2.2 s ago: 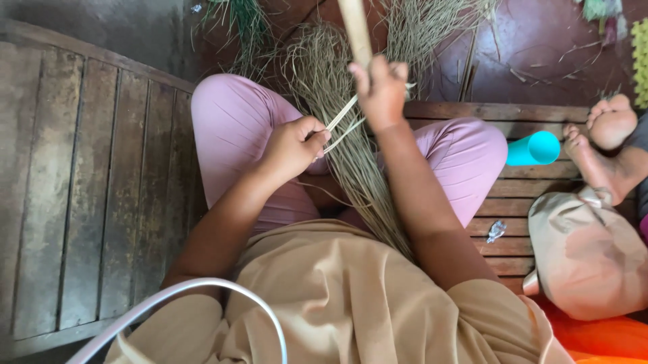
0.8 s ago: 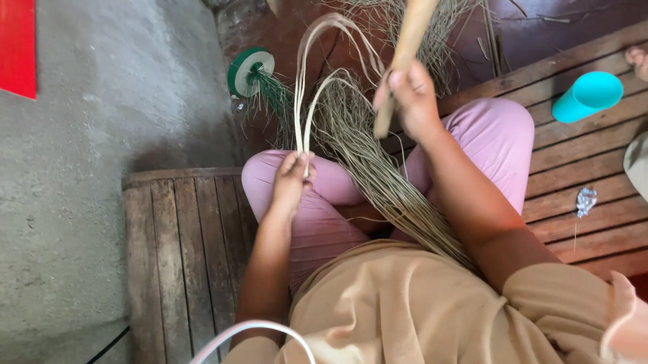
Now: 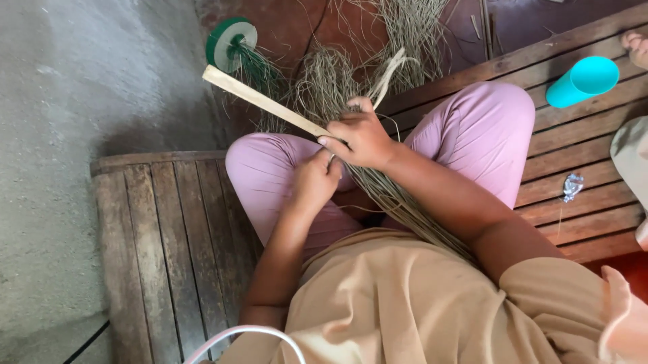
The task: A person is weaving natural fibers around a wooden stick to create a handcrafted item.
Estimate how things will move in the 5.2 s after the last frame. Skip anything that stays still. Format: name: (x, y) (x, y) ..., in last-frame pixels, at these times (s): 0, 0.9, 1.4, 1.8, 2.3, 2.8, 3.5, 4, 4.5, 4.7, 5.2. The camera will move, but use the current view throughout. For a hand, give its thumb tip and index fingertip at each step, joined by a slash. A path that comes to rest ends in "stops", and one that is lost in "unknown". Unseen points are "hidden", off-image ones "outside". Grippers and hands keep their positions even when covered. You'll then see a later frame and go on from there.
flat wooden stick: (283, 112) (284, 112) (287, 93) (334, 30) (281, 125) (281, 115) (342, 51) (341, 53) (373, 36) (349, 57) (324, 68)
small bunch of pale fiber strips: (377, 96) (370, 109) (372, 99) (350, 117) (361, 97) (365, 94) (302, 63) (348, 104) (279, 40) (315, 75) (375, 74)
left hand: (341, 159)/(335, 165) (331, 167)/(327, 171) (334, 161)/(335, 165) (317, 195)/(319, 199) (334, 156)/(331, 157) (332, 159)/(329, 160) (312, 144)/(323, 141) (328, 149)/(334, 147) (272, 143)/(277, 135) (314, 138)/(318, 137) (329, 124)/(333, 127)
right hand: (320, 136)/(335, 138) (316, 150)/(325, 141) (314, 124)/(331, 117) (345, 63)/(364, 64) (310, 145)/(324, 138) (315, 142)/(327, 136) (344, 85)/(353, 96) (352, 82)/(345, 81) (368, 48)/(361, 40) (347, 77)/(346, 78) (338, 97)/(328, 93)

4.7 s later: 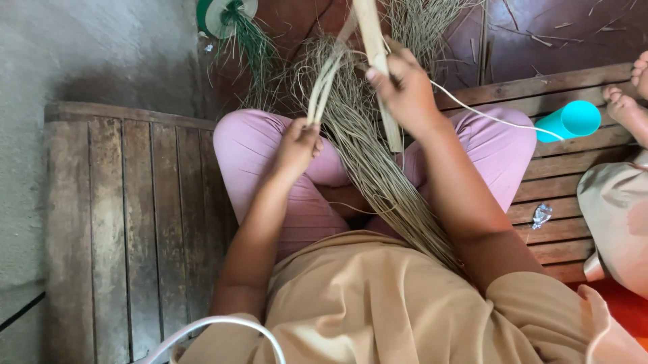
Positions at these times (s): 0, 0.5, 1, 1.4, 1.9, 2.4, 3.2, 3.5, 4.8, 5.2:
flat wooden stick: (376, 53) (347, 58) (339, 43) (352, 38) (375, 48) (313, 55) (328, 63) (295, 68) (295, 96) (335, 44)
small bunch of pale fiber strips: (334, 63) (398, 76) (357, 102) (351, 105) (345, 103) (339, 113) (335, 129) (338, 137) (334, 149) (348, 137)
left hand: (319, 129)/(322, 128) (339, 118)/(342, 122) (315, 162)/(315, 168) (268, 161)/(226, 102) (337, 115)/(344, 121) (336, 120)/(340, 126) (327, 145)/(332, 147) (344, 145)/(342, 145) (336, 156)/(334, 155) (336, 168)/(336, 168)
right hand: (369, 73)/(367, 73) (355, 92)/(346, 85) (344, 67)/(366, 65) (354, 63)/(373, 59) (367, 63)/(367, 64) (331, 88)/(344, 81) (340, 103)/(349, 101) (323, 115)/(339, 105) (315, 130)/(332, 124) (343, 85)/(361, 86)

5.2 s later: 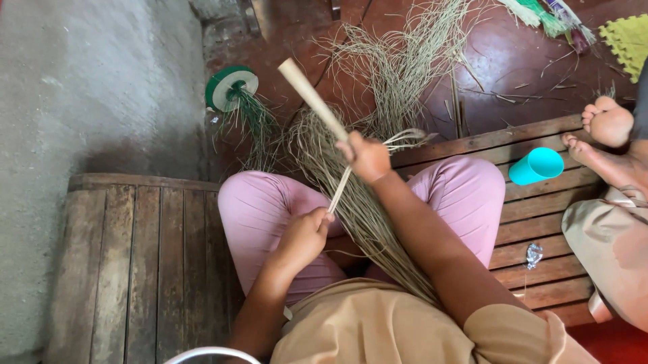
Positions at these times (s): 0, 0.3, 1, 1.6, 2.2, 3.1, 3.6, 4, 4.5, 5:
flat wooden stick: (324, 113) (343, 94) (286, 147) (354, 87) (281, 163) (331, 94) (274, 153) (320, 99) (309, 108) (285, 127)
small bunch of pale fiber strips: (340, 189) (330, 190) (328, 200) (341, 187) (330, 205) (331, 181) (330, 201) (338, 184) (333, 193) (332, 191)
left hand: (331, 217)/(331, 218) (320, 215)/(320, 217) (327, 204)/(325, 204) (323, 223)/(325, 221) (331, 211)/(328, 213) (325, 200)/(327, 199) (324, 206)/(327, 203) (329, 209)/(331, 205) (329, 210)/(331, 208) (333, 203)/(332, 204)
right hand: (333, 145)/(349, 146) (348, 134)/(361, 132) (309, 180)/(326, 174) (354, 124)/(370, 127) (311, 188)/(324, 182) (349, 142)/(347, 129) (315, 183)/(326, 181) (336, 141)/(351, 140) (324, 161)/(332, 163) (316, 167)/(332, 164)

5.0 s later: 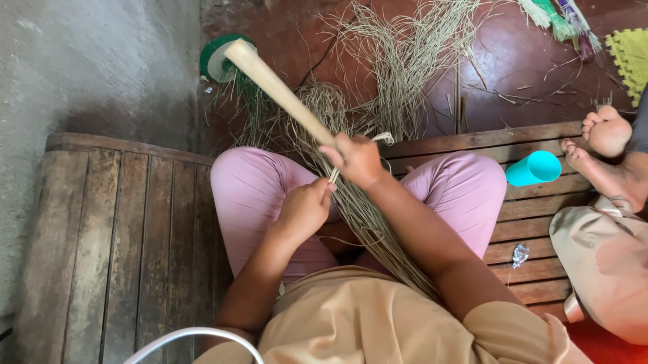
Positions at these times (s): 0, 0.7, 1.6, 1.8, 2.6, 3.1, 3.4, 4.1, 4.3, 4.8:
flat wooden stick: (291, 103) (353, 74) (319, 83) (343, 75) (287, 104) (338, 81) (296, 104) (287, 107) (298, 101) (347, 77)
small bunch of pale fiber strips: (333, 176) (334, 169) (336, 171) (338, 167) (325, 172) (320, 175) (332, 178) (331, 176) (334, 173) (347, 170)
left hand: (334, 189)/(331, 189) (319, 198)/(320, 196) (325, 196)/(326, 191) (313, 205)/(317, 198) (321, 184)/(321, 183) (275, 210)/(281, 220) (325, 194)/(324, 166) (332, 178)/(329, 183) (332, 179)/(332, 182) (330, 200)/(331, 201)
right hand: (319, 149)/(336, 148) (351, 118)/(367, 123) (333, 132)/(351, 130) (346, 114)/(361, 121) (314, 150)/(332, 144) (338, 122)/(348, 122) (320, 152)/(334, 148) (317, 156)/(331, 151) (320, 148)/(337, 145) (347, 116)/(365, 120)

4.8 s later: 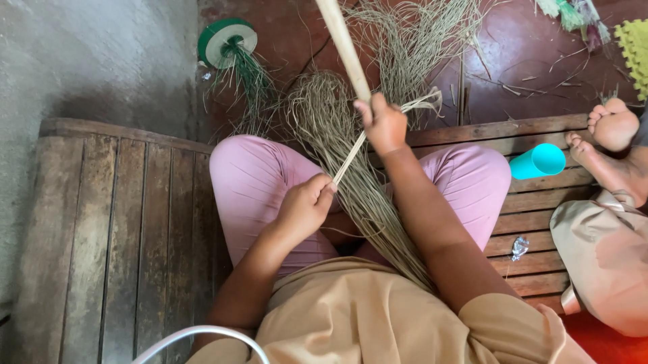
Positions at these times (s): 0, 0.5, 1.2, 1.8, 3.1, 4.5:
flat wooden stick: (351, 63) (294, 94) (362, 67) (283, 103) (290, 93) (337, 70)
small bunch of pale fiber strips: (349, 159) (334, 162) (343, 152) (334, 167) (333, 169) (345, 164)
left hand: (333, 189)/(334, 190) (335, 166)/(330, 170) (322, 185)/(324, 183) (334, 169)/(330, 171) (329, 180)/(330, 179) (330, 193)/(332, 192)
right hand: (350, 103)/(369, 108) (322, 145)/(340, 143) (355, 103)/(373, 108) (320, 151)/(337, 148) (317, 143)/(335, 140) (345, 114)/(362, 114)

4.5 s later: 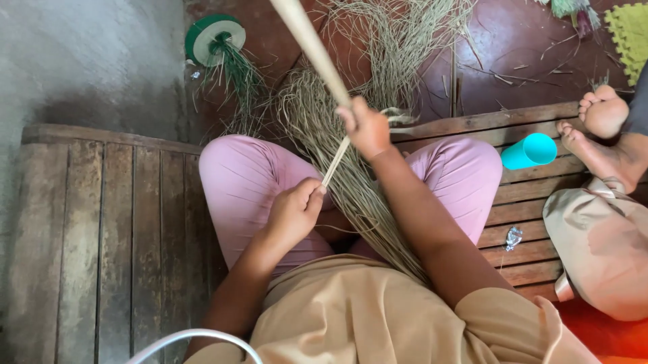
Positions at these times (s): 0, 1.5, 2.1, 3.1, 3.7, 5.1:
flat wooden stick: (325, 67) (345, 62) (303, 78) (262, 90) (335, 52) (339, 74)
small bunch of pale fiber strips: (336, 162) (328, 162) (333, 163) (320, 160) (341, 151) (332, 153)
left hand: (322, 193)/(324, 192) (314, 183)/(315, 182) (326, 184)/(327, 182) (321, 163)/(322, 161) (325, 184)/(327, 184) (308, 194)/(308, 194)
right hand: (335, 112)/(352, 111) (339, 107)/(354, 107) (321, 126)/(338, 123) (308, 145)/(322, 137) (342, 97)/(361, 96) (339, 94)/(361, 95)

